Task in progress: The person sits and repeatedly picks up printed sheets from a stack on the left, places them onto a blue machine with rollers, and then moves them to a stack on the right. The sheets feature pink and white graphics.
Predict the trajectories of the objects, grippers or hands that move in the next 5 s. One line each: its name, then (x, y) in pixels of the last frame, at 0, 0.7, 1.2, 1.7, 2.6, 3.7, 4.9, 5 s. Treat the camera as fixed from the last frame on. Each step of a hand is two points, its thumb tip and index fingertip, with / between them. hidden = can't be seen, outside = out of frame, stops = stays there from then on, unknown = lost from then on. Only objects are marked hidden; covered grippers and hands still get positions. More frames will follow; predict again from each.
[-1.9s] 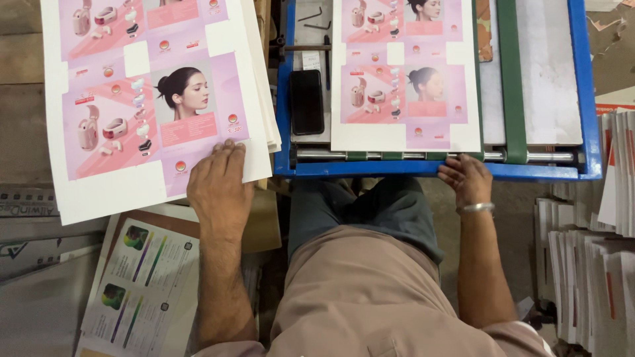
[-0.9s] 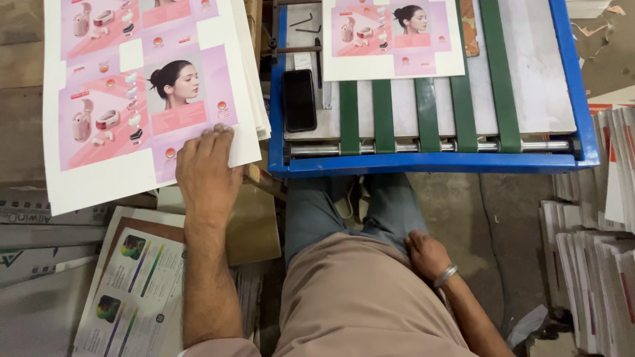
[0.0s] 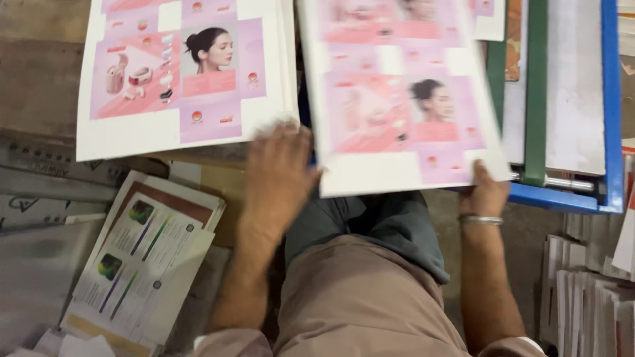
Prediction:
pink printed sheet: (399, 64) (438, 81) (446, 52) (448, 28) hidden hidden hidden hidden
pink printed sheet: (187, 45) (187, 45) (193, 42) (178, 53) (453, 64) (441, 74) (434, 15) (434, 15)
pink printed sheet: hidden hidden hidden (186, 50) (186, 50) (186, 50) (250, 59) (261, 58)
left hand: (327, 169)/(305, 129) (268, 148)/(265, 128) (273, 162)/(268, 136) (226, 122)/(228, 99) (275, 151)/(255, 117) (265, 158)/(258, 139) (355, 180)/(348, 144) (369, 195)/(357, 151)
right hand: (476, 158)/(488, 141) (495, 165)/(502, 159) (497, 137)/(492, 137) (458, 163)/(450, 156) (515, 151)/(527, 145) (496, 152)/(503, 150) (365, 168)/(352, 147) (376, 153)/(370, 134)

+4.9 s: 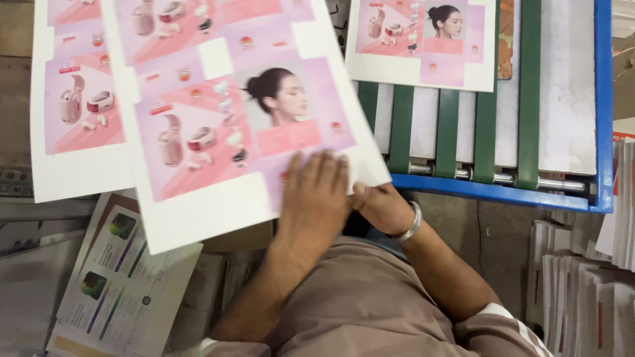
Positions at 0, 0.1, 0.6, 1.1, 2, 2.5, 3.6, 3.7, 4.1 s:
pink printed sheet: (230, 74) (243, 73) (430, 60) (423, 109) (424, 48) (429, 12) (429, 12) hidden hidden
pink printed sheet: (79, 84) (79, 84) (79, 84) (79, 84) (157, 57) (181, 67) (424, 102) (421, 107) (421, 99)
left hand: (346, 194)/(338, 157) (361, 209)/(348, 165) (257, 169)/(237, 134) (251, 164)/(246, 146) (251, 172)/(244, 150) (265, 167)/(267, 135) (252, 164)/(246, 143) stops
right hand: (356, 180)/(341, 158) (367, 164)/(359, 143) (491, 150)/(506, 139) (475, 206)/(485, 196) (480, 156)/(472, 155) (398, 175)/(386, 159) (487, 197)/(494, 188) (485, 204)/(492, 195) (488, 192)/(494, 183)

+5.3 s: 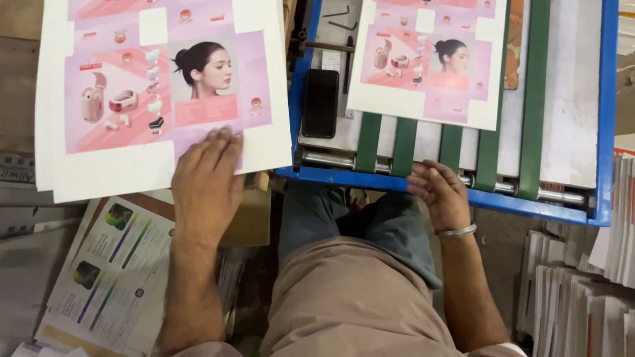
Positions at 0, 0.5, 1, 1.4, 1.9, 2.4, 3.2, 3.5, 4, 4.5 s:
pink printed sheet: (167, 58) (268, 62) (445, 61) (432, 109) (430, 78) (433, 46) (444, 24) (444, 24) hidden hidden
pink printed sheet: hidden (159, 54) (159, 54) (159, 54) (159, 54) (157, 53) (255, 57) (288, 60) (444, 74) (422, 104)
left hand: (233, 170)/(235, 137) (366, 208)/(355, 164) (261, 159)/(246, 124) (246, 157)/(250, 136) (251, 158)/(250, 138) (254, 166)/(252, 134) (368, 199)/(354, 152) (359, 211)/(346, 158) (241, 154)/(241, 130) (244, 156)/(244, 137)
right hand: (434, 169)/(425, 161) (366, 167)/(357, 154) (496, 153)/(507, 141) (475, 205)/(484, 195) (478, 164)/(487, 158) (482, 149)/(473, 150) (383, 181)/(366, 163) (408, 147)/(404, 134) (503, 169)/(511, 159) (475, 201)/(480, 192)

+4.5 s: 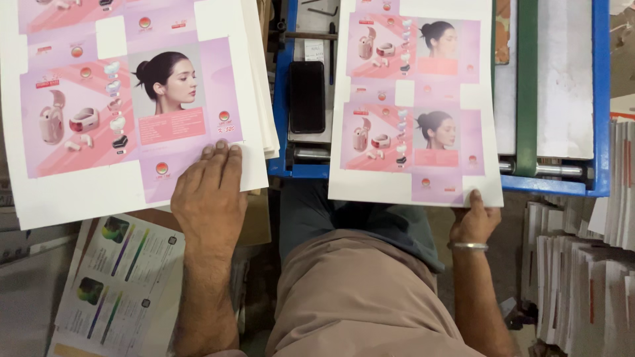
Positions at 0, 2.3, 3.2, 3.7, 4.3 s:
pink printed sheet: (415, 95) outside hidden hidden hidden
pink printed sheet: (127, 64) (349, 59) (412, 66) (409, 27) outside
pink printed sheet: hidden (142, 68) (142, 68) (128, 63) (224, 59)
left hand: (237, 168)/(235, 149) (228, 179)/(204, 140) (213, 167)/(213, 150) (216, 178)/(208, 153) (342, 192)/(328, 146)
right hand: (476, 190)/(480, 180) (438, 147)/(434, 145) (463, 154)/(468, 145) (468, 137)/(459, 137) (360, 171)/(340, 151)

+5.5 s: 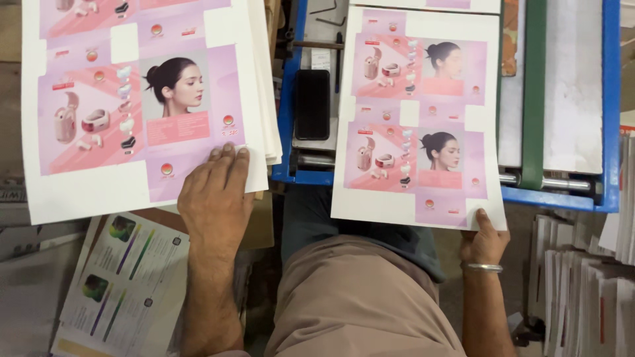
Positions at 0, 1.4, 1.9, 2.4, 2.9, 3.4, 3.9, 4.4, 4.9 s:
pink printed sheet: (421, 113) (393, 134) (393, 134) (393, 134) hidden hidden hidden hidden hidden
pink printed sheet: (139, 64) (139, 64) (134, 156) (356, 105) (427, 113) (425, 76) (425, 49) (439, 50) (439, 50)
pink printed sheet: hidden hidden (140, 93) (140, 93) (140, 93) (140, 93) (145, 73) (148, 78) (290, 84)
left hand: (251, 176)/(244, 152) (239, 175)/(217, 144) (224, 172)/(217, 155) (298, 201)/(269, 159) (247, 178)/(235, 156) (243, 180)/(237, 163) (248, 184)/(238, 166) (235, 181)/(233, 153) (324, 216)/(303, 174)
right hand: (481, 209)/(486, 200) (453, 195)/(445, 189) (378, 195)/(363, 179) (453, 161)/(464, 139) (480, 202)/(493, 190) (482, 157)/(489, 148) (477, 144)/(469, 145) (417, 167)/(406, 156) (422, 155)/(418, 137)

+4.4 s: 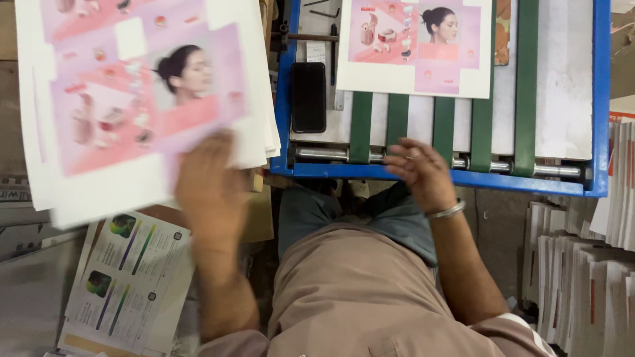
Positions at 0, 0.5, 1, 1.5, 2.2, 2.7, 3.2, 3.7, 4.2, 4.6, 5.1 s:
pink printed sheet: (147, 64) (286, 68) (430, 59) (417, 95) (414, 40) (410, 12) (410, 12) hidden hidden hidden hidden
pink printed sheet: (32, 129) (32, 129) (32, 129) (32, 129) (32, 129) (146, 62) (228, 64) (416, 51) (415, 99) (413, 76) (411, 42)
left hand: (235, 164)/(233, 136) (323, 197)/(301, 156) (251, 170)/(244, 145) (234, 168)/(233, 144) (250, 175)/(236, 150) (214, 190)/(206, 155) (327, 189)/(320, 152) (246, 170)/(230, 139) (244, 174)/(239, 150) (249, 176)/(241, 154) (240, 185)/(232, 154)
right hand: (413, 150)/(403, 141) (418, 138)/(414, 120) (493, 149)/(500, 138) (478, 183)/(485, 173) (470, 133)/(465, 134) (438, 157)/(433, 151) (347, 162)/(336, 139) (484, 139)/(494, 126) (467, 189)/(474, 180) (466, 163)/(474, 155) (470, 134)/(462, 135)

